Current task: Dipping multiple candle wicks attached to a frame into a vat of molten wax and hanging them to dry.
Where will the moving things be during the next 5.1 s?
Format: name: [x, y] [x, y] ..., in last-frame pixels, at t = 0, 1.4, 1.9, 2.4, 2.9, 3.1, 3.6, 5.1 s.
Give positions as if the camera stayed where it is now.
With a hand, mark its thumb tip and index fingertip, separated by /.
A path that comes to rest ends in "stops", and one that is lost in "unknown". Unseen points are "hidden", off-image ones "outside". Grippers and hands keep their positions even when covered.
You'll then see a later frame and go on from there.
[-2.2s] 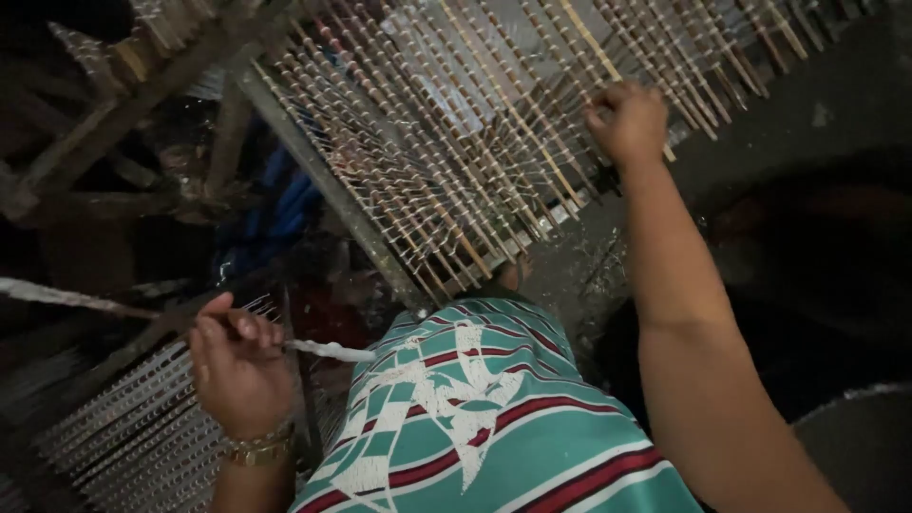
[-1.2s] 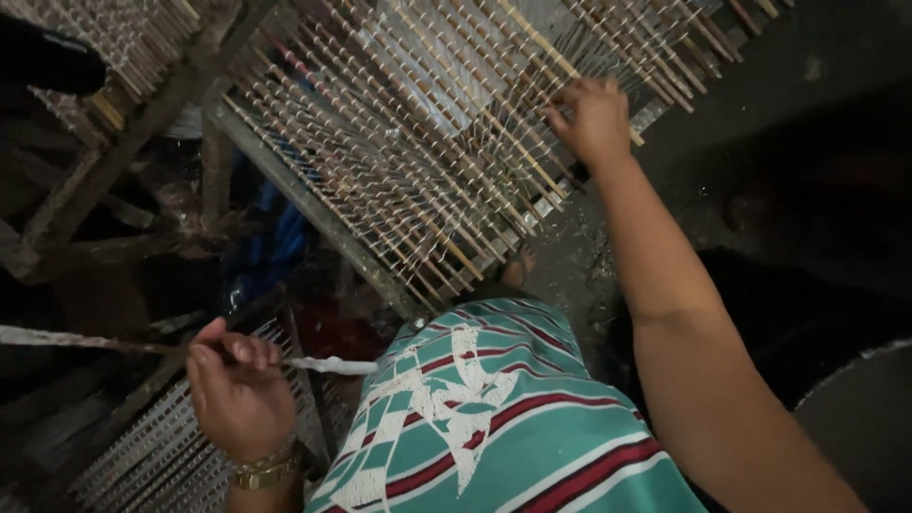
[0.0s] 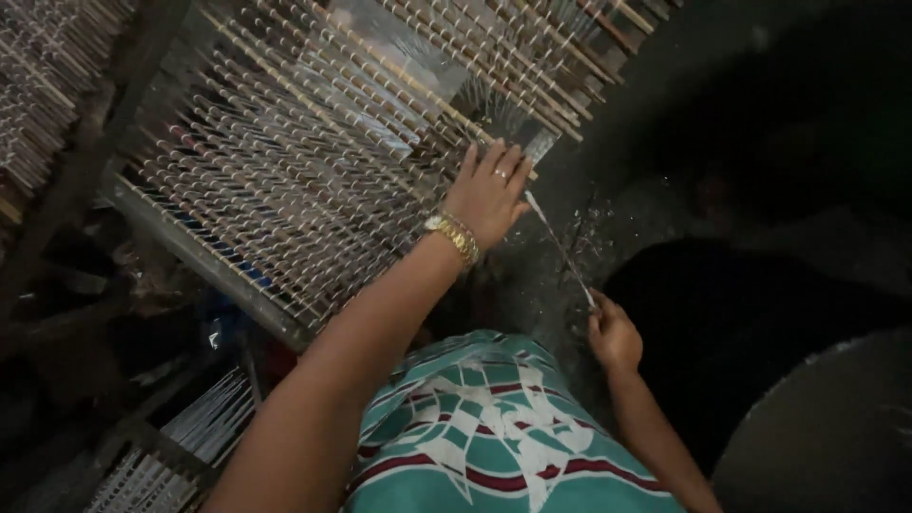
thin stick with white wax-coated ends: [561, 251] [430, 342] [130, 468] [178, 490] [149, 509] outside [141, 510] [165, 494]
pale bamboo rod with wicks: [428, 94] [361, 107] stops
left hand: [529, 204]/[530, 159] [393, 324]/[415, 280] [161, 434]/[167, 410] [197, 460]/[202, 435] [190, 468]/[195, 438] [188, 469]/[192, 439] [190, 462]/[196, 433] [189, 458]/[196, 429]
right hand: [591, 309]/[591, 288] [440, 350]/[438, 338] [508, 122]/[494, 112] [476, 94]/[482, 81] [468, 108]/[481, 97] [467, 107]/[476, 101] [462, 115]/[470, 107] [519, 61]/[526, 54]

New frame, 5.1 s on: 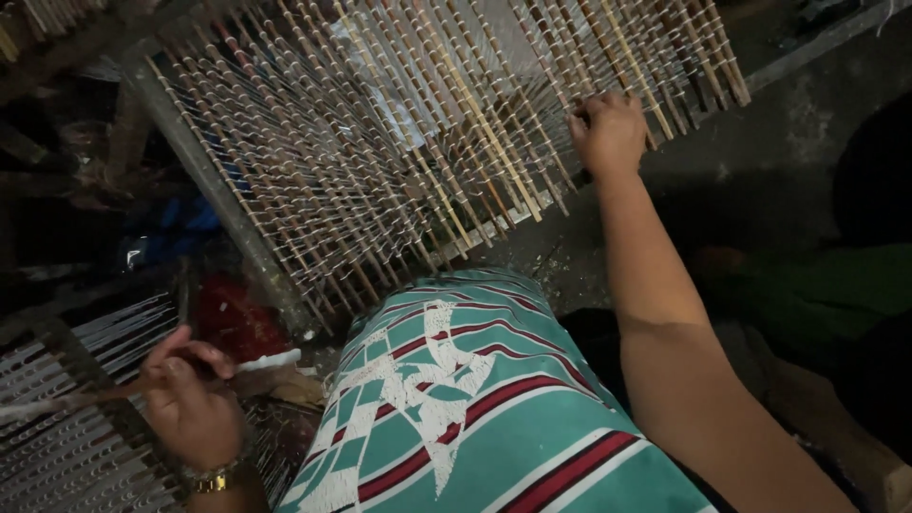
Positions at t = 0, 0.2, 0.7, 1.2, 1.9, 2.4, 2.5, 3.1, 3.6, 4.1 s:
thin stick with white wax-coated ends: [135, 386] [127, 391] [112, 409] [115, 406] [121, 394] [212, 279] [270, 231] [610, 271] [591, 220] [563, 172]
left hand: [172, 359]/[182, 333] [171, 362]/[183, 336] [166, 375]/[174, 348] [174, 370]/[185, 342] [169, 359]/[184, 330] [307, 248]/[315, 234] [392, 217]/[399, 193] [383, 227]/[394, 206] [382, 218]/[393, 198] [370, 235]/[375, 228]
right hand: [572, 115]/[579, 112] [564, 119]/[573, 118] [562, 123]/[566, 123] [558, 128]/[564, 127] [550, 131]/[557, 127] [494, 202]/[502, 161] [442, 284]/[440, 219] [609, 310]/[596, 310] [609, 254]/[599, 256] [581, 176]/[576, 177]

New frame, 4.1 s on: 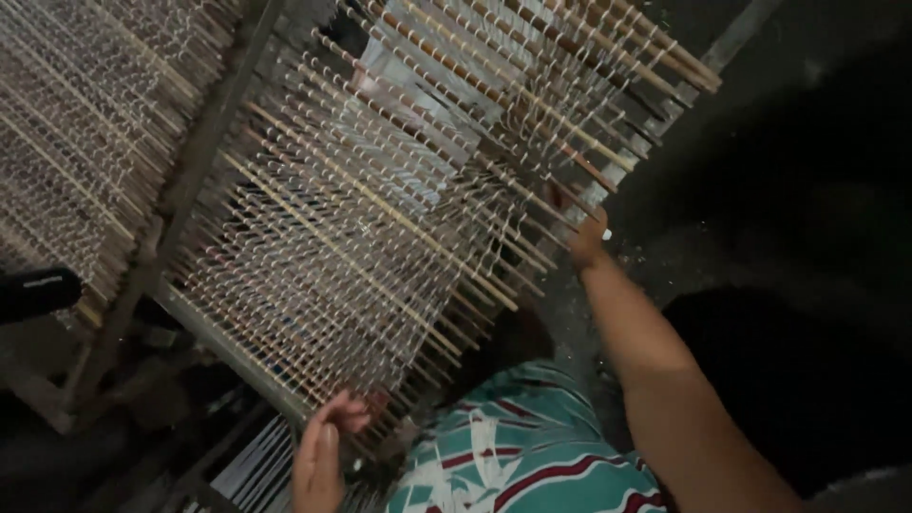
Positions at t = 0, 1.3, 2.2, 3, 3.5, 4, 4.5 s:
thin stick with white wax-coated ends: [567, 197] hidden [631, 245] [806, 242] [221, 474] outside outside
left hand: [326, 421]/[343, 395] [338, 415]/[350, 395] outside outside [252, 444]/[275, 410] outside outside
right hand: [588, 196]/[586, 195] [545, 210]/[551, 201] [650, 302]/[663, 287] [753, 292]/[743, 274] [430, 388]/[421, 369] [522, 152]/[530, 143] [510, 157]/[518, 148]

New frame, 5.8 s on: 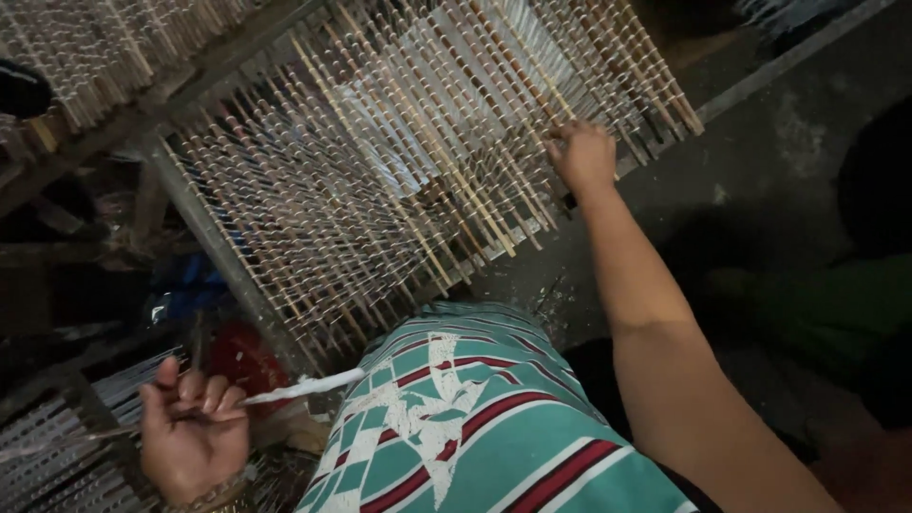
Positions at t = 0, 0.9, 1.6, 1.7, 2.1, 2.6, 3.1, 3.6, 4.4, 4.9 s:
thin stick with white wax-coated ends: [138, 426] [141, 421] [140, 419] [140, 420] [143, 414] [164, 378] [526, 287] [625, 253] [578, 128] [685, 166]
left hand: [143, 388]/[169, 365] [143, 382]/[168, 360] [146, 377]/[172, 355] [148, 376]/[173, 355] [150, 375]/[177, 352] [159, 339]/[189, 319] [413, 308]/[376, 222] [296, 306]/[311, 289] [467, 220]/[470, 214] [495, 227]/[497, 228]
right hand: [548, 142]/[550, 137] [602, 97]/[616, 108] [600, 110]/[604, 114] [599, 112]/[603, 112] [590, 118]/[597, 122] [589, 120]/[593, 120] [531, 284]/[533, 259] [629, 300]/[631, 293] [587, 137]/[582, 133] [585, 171]/[575, 169]

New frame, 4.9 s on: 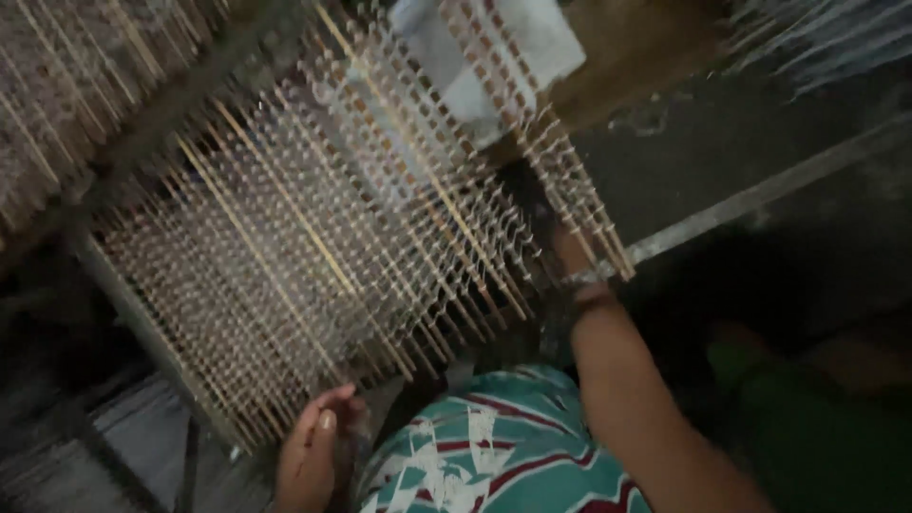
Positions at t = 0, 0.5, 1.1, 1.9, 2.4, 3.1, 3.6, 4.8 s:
thin stick with white wax-coated ends: [654, 260] [804, 343] [197, 351] [145, 442] [142, 448] [120, 475] [129, 474] [156, 402]
brown wooden rod with wicks: [570, 160] [570, 160] [565, 130] [566, 108] [566, 106] [560, 103] [554, 115] [552, 132]
left hand: [330, 412]/[352, 390] [334, 392]/[373, 370] [247, 355]/[277, 338] [173, 438]/[197, 408] [179, 441]/[204, 411] [160, 467]/[183, 432] [170, 463]/[192, 433] [195, 402]/[217, 384]
right hand: [564, 217]/[557, 210] [716, 369]/[722, 365] [581, 280]/[576, 247] [598, 227]/[593, 184] [573, 200]/[582, 199] [557, 203]/[572, 202] [547, 204]/[561, 204] [647, 268]/[631, 243]

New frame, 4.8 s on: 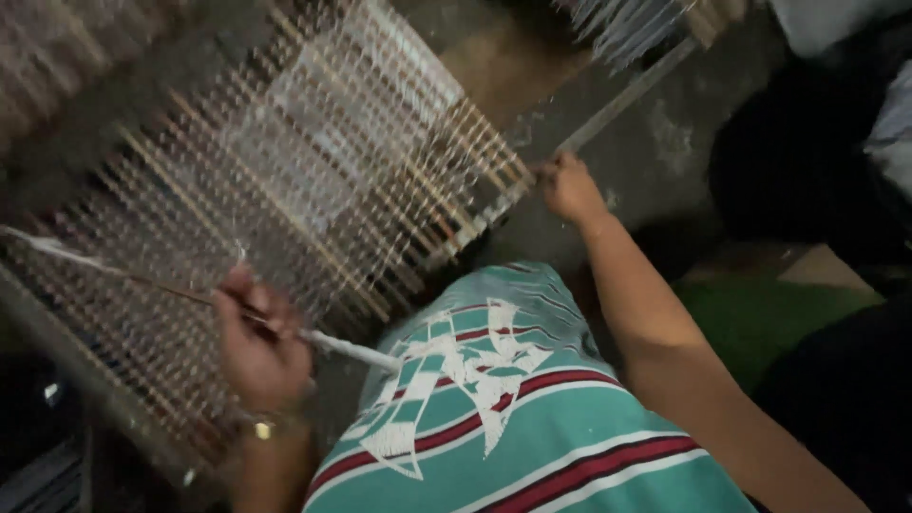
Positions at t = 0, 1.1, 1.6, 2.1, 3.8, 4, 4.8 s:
thin stick with white wax-coated ends: [185, 295] [396, 112] [415, 106] [432, 100] [436, 71] [435, 57] [326, 61]
left hand: [223, 295]/[243, 276] [486, 120]/[506, 125] unknown
right hand: [548, 182]/[533, 171] outside outside outside outside unknown

